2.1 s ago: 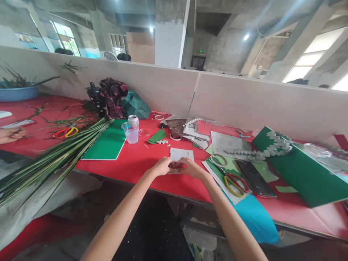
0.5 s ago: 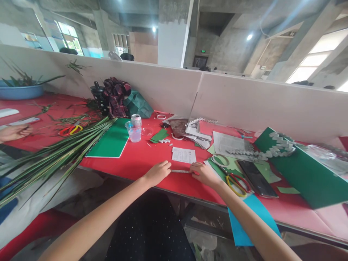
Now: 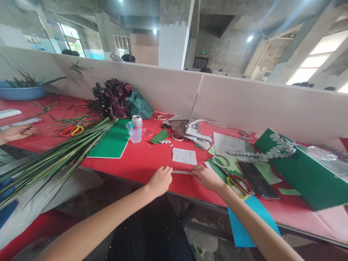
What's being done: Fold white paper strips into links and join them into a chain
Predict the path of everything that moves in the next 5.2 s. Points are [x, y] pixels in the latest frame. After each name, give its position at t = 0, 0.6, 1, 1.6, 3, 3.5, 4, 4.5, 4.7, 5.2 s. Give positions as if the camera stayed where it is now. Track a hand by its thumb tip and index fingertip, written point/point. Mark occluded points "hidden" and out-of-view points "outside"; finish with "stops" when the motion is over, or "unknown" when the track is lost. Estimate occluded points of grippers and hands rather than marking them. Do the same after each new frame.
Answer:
white paper strip: [180, 172] [181, 172] [180, 171] [179, 172] [187, 160] [183, 154] [181, 153] [183, 152] stops
left hand: [167, 177]/[167, 180] [177, 180]/[177, 172] [183, 185]/[182, 171] [181, 185]/[181, 173] [189, 161]/[189, 161] [183, 155]/[182, 156] [180, 150]/[183, 152] [185, 156]/[187, 151] [184, 153]/[186, 150] [183, 151]/[186, 150]
right hand: [196, 175]/[190, 177] [194, 178]/[190, 178] [189, 176]/[185, 170] [196, 181]/[186, 170] [194, 151]/[195, 151] [190, 153]/[188, 157] [184, 158]/[187, 155] [187, 156]/[188, 152] stops

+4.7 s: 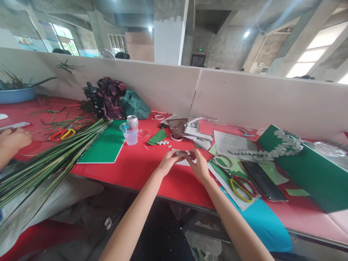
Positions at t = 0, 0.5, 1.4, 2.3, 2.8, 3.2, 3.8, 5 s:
white paper strip: [184, 154] [184, 153] [185, 154] [185, 154] [184, 155] [182, 154] [183, 154] [183, 161]
left hand: [183, 155]/[186, 152] [182, 154]/[186, 152] [184, 155]/[187, 152] [182, 154]/[183, 155] [181, 152]/[181, 148] [180, 153]/[178, 149] [179, 152]/[178, 153] [182, 161]/[186, 160]
right hand: [187, 156]/[188, 153] [189, 156]/[189, 154] [189, 155]/[189, 154] [191, 153]/[189, 155] [186, 158]/[186, 159] [185, 159]/[186, 160] [188, 157]/[189, 158] [193, 153]/[193, 156]

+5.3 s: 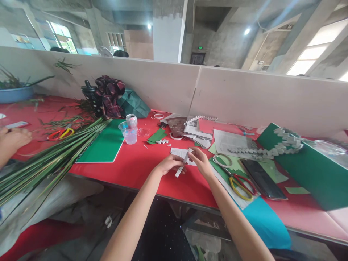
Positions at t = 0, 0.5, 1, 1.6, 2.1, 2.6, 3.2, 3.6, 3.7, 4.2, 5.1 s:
white paper strip: [183, 164] [181, 166] [181, 165] [182, 165] [181, 163] [181, 160] [179, 158] [182, 159] stops
left hand: [186, 165]/[187, 164] [186, 164]/[187, 163] [185, 162]/[187, 161] [186, 161]/[187, 161] [184, 161]/[185, 164] [184, 157]/[184, 159] [179, 153]/[181, 153] [181, 154]/[181, 155] stops
right hand: [189, 154]/[187, 151] [188, 160]/[180, 154] [187, 155]/[181, 149] [185, 158]/[180, 151] [187, 157]/[185, 157] [188, 157]/[184, 155] [182, 163]/[177, 162] [183, 159]/[181, 161] stops

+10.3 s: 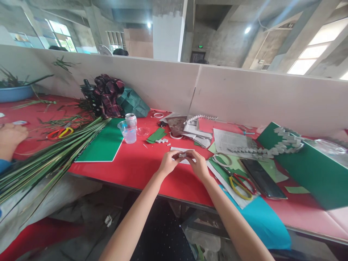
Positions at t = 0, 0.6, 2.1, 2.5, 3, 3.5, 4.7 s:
left hand: [185, 157]/[185, 154] [184, 157]/[185, 156] [185, 157]/[184, 158] [184, 156]/[183, 156] [184, 158]/[183, 158] [185, 159]/[183, 160] [166, 141]/[165, 137]
right hand: [187, 157]/[185, 154] [186, 158]/[184, 155] [186, 158]/[184, 159] [185, 158]/[183, 157] [185, 159]/[183, 159] [186, 161]/[183, 161] [188, 153]/[186, 153]

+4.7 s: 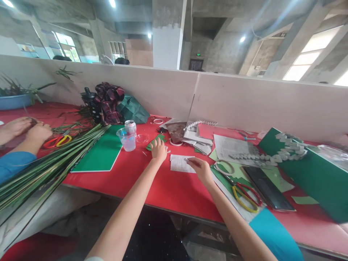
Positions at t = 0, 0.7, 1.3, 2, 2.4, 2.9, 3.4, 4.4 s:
white paper strip: [188, 160] [190, 152] [190, 151] [186, 156] stops
short white paper chain: [162, 146] [179, 151] [182, 155] [181, 159] stops
left hand: [165, 148]/[164, 144] [179, 147]/[179, 149] [181, 153]/[181, 150] [181, 155]/[181, 153] [182, 155]/[183, 152] stops
right hand: [189, 161]/[186, 161] [190, 153]/[189, 156] [191, 152]/[190, 154] [185, 157]/[188, 157] [188, 156]/[187, 157] [188, 157]/[187, 158] [186, 159]/[186, 160] [186, 156]/[186, 158]

